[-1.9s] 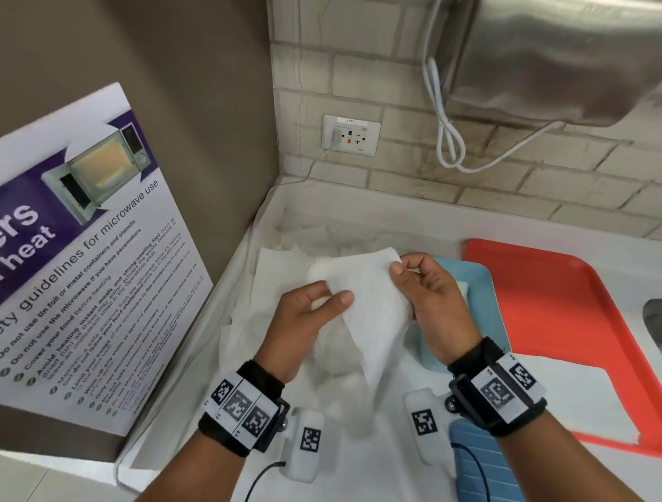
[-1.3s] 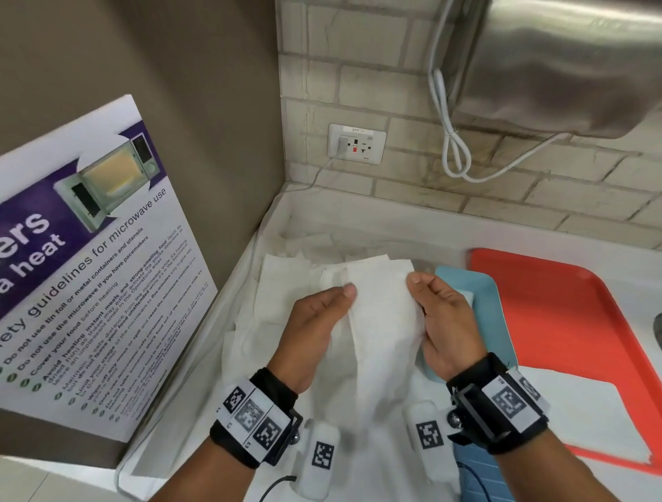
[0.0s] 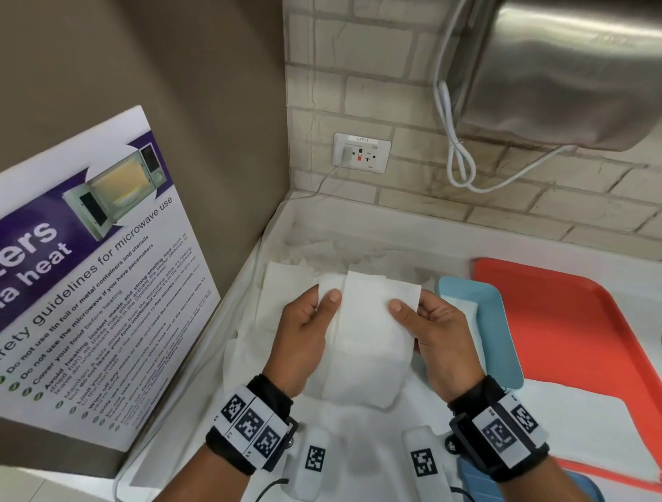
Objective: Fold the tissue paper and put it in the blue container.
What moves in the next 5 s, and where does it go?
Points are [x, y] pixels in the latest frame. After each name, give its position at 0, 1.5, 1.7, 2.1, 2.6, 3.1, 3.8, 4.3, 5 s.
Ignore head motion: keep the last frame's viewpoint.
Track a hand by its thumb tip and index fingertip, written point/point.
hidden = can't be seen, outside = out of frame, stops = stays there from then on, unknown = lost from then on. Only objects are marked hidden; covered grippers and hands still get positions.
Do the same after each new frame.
stack of white tissues: [357, 336] [348, 331] [341, 338] [284, 303] [280, 310] [277, 311] [310, 313] [335, 359] [345, 344]
white tissue sheet: hidden hidden hidden [336, 395] [336, 395] [354, 369] [365, 388] [340, 387] [344, 345]
left hand: [333, 289]/[351, 290] [329, 292]/[313, 268] [331, 297]/[322, 281] [280, 287]/[237, 251] [274, 292]/[233, 258] [262, 286]/[233, 252] [316, 286]/[288, 239] [346, 313]/[341, 281] [343, 314]/[323, 287]
right hand: [394, 303]/[390, 292] [358, 339]/[361, 322] [352, 347]/[354, 332] [382, 376]/[385, 377] [323, 371]/[336, 335] [367, 308]/[373, 309] [343, 303]/[349, 294] [337, 301]/[348, 298] [346, 309]/[351, 304]

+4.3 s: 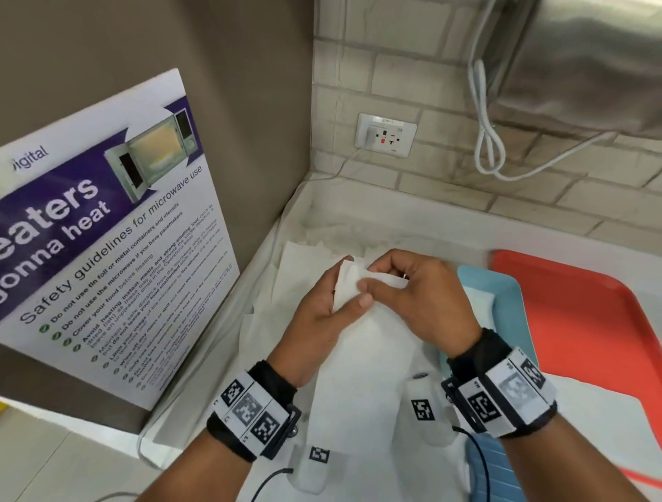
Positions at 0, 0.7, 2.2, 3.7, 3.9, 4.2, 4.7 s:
stack of white tissues: [354, 336] [363, 324] [299, 284] [317, 276] [321, 273] [328, 266] [353, 246]
white tissue sheet: [360, 362] [364, 324] hidden hidden hidden hidden hidden
white tissue sheet: hidden hidden [338, 378] [350, 374] [357, 353] [385, 346] [398, 317]
left hand: [368, 292]/[362, 261] [363, 294]/[343, 268] [294, 269]/[268, 235] [302, 272]/[318, 259] [304, 269]/[321, 254] [328, 265]/[334, 252] [331, 249]/[363, 249]
right hand: [359, 280]/[370, 278] [367, 290]/[370, 285] [350, 361]/[347, 363] [365, 375]/[369, 377] [376, 351]/[377, 344] [405, 299]/[398, 300] [435, 255]/[410, 261]

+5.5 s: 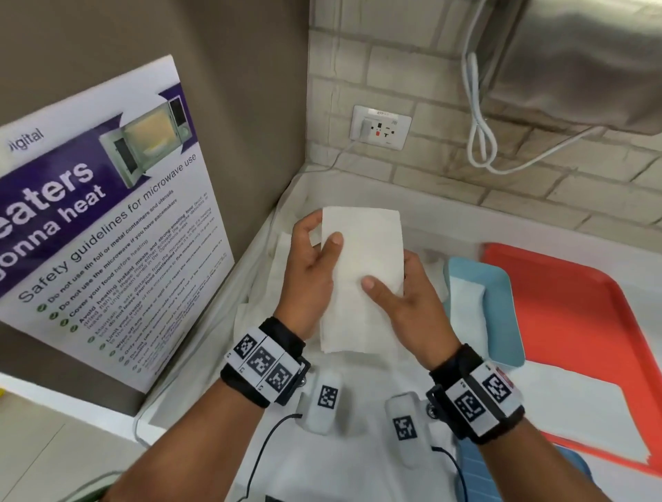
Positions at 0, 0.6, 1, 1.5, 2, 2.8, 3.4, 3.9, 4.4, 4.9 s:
stack of white tissues: [361, 279] [292, 252] [296, 268] [288, 255] [340, 291] [343, 289] [354, 326] [356, 341] [358, 339] [460, 297]
white tissue sheet: hidden [312, 329] [312, 329] [328, 344] [356, 300] [342, 289] hidden hidden hidden hidden
left hand: [344, 236]/[330, 217] [290, 242]/[268, 209] [286, 241]/[286, 233] [274, 231]/[277, 222] [318, 249]/[327, 240] [330, 258]/[333, 245] [319, 332]/[315, 292] [320, 338]/[317, 328] [322, 337]/[322, 327] [449, 244]/[442, 217]
right hand: [363, 279]/[380, 253] [337, 365]/[333, 342] [314, 365]/[315, 338] [337, 332]/[343, 332] [371, 257]/[371, 261] [353, 279]/[370, 262] [387, 337]/[392, 332] [391, 355]/[394, 347] [391, 357]/[391, 344] [478, 327]/[496, 303]

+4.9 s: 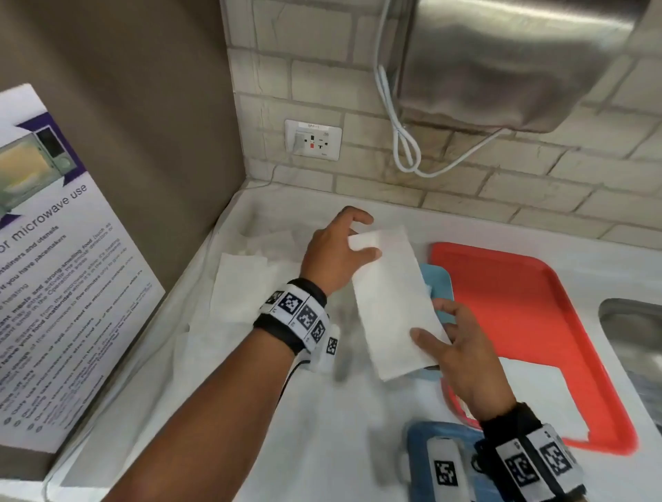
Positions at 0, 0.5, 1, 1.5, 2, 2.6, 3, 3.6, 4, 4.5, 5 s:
stack of white tissues: [395, 302] [419, 315] [411, 325] [415, 323] [420, 327] [416, 328] [405, 315] stops
thin bunch of white tissues: hidden hidden hidden hidden hidden hidden [333, 341] [333, 341] [312, 359] [310, 340] [247, 307]
white tissue sheet: hidden hidden hidden hidden hidden hidden hidden hidden [302, 365] [318, 343] [329, 320]
left hand: [379, 251]/[371, 225] [420, 272]/[423, 253] [413, 274]/[420, 266] [413, 291]/[421, 274] [405, 337]/[419, 301] [414, 323]/[419, 300] [339, 291]/[332, 285] [258, 356]/[254, 356] [269, 335]/[266, 327] [285, 318]/[290, 312] [219, 271]/[222, 273]
right hand: [413, 330]/[429, 304] [439, 331]/[446, 330] [422, 338]/[433, 338] [412, 330]/[426, 335] [383, 370]/[420, 383] [388, 372]/[402, 367] [384, 353]/[387, 353] [327, 332]/[357, 330] [314, 331]/[333, 344] [331, 318]/[331, 320] [344, 303]/[333, 293]

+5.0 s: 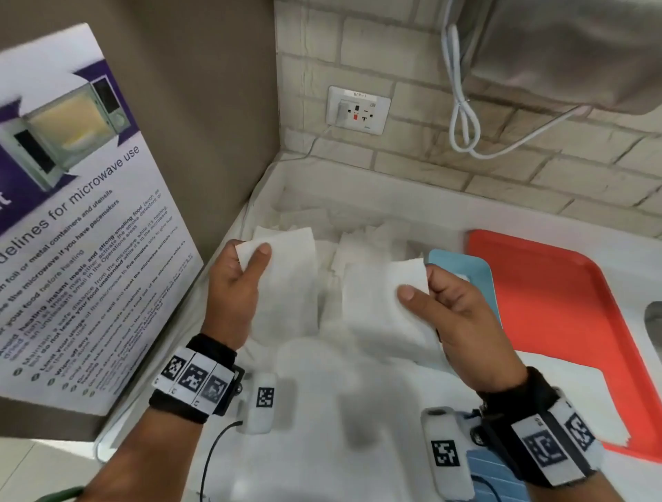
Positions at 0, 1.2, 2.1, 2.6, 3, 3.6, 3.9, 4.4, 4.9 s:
thin bunch of white tissues: [282, 285] [336, 295] [278, 303] [274, 305] [268, 294] [291, 309] [314, 309] [315, 298] [320, 300]
white tissue sheet: [386, 308] [335, 296] hidden hidden hidden hidden hidden hidden hidden
white tissue sheet: [273, 261] [273, 261] [273, 261] [276, 238] [355, 246] [317, 322] [308, 313] [310, 299] [312, 296]
left hand: [263, 246]/[264, 249] [326, 265]/[325, 253] [275, 271]/[272, 262] [261, 277]/[258, 267] [254, 249]/[250, 246] [280, 268]/[297, 260] [303, 256]/[299, 261] [307, 262]/[289, 266] [306, 255]/[294, 261]
right hand: [405, 291]/[389, 280] [349, 256]/[361, 278] [323, 268]/[322, 265] [298, 225]/[303, 226] [373, 205]/[378, 204] [339, 251]/[347, 254] [333, 260]/[338, 261] [338, 274]/[342, 269] [335, 268]/[342, 262]

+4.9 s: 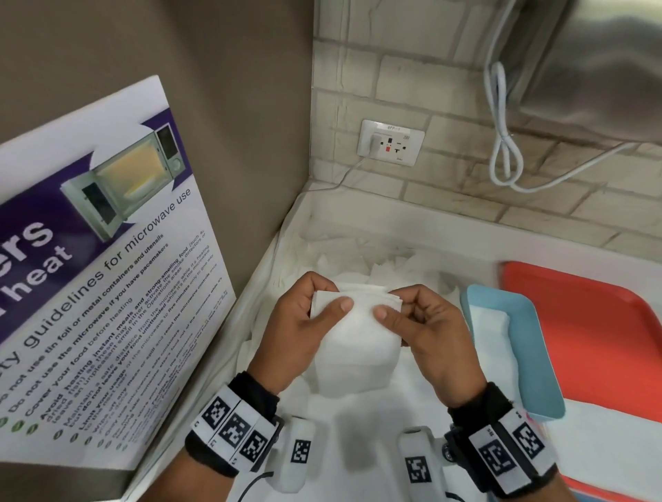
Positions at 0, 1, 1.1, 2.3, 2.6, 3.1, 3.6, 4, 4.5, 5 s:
thin bunch of white tissues: [356, 340] [318, 334] [310, 327] [305, 322] [297, 316] [337, 272] [347, 325] [350, 332] [342, 328] [308, 317]
white tissue sheet: hidden [396, 291] [396, 291] [385, 314] [429, 295] [353, 367] [349, 336] [349, 335] [342, 330] hidden
left hand: [351, 298]/[336, 302] [312, 304]/[312, 288] [306, 304]/[304, 285] [295, 286]/[292, 273] [283, 276]/[283, 263] [328, 285]/[337, 268] [329, 284]/[350, 280] [325, 271]/[342, 274] [336, 293]/[335, 279] [305, 281]/[299, 271]
right hand: [379, 311]/[385, 302] [348, 311]/[355, 308] [369, 291]/[378, 282] [396, 310]/[393, 313] [467, 262]/[455, 260] [382, 285]/[385, 298] [385, 279]/[381, 287] [383, 279]/[380, 290] [359, 296]/[372, 280] [386, 290]/[384, 289]

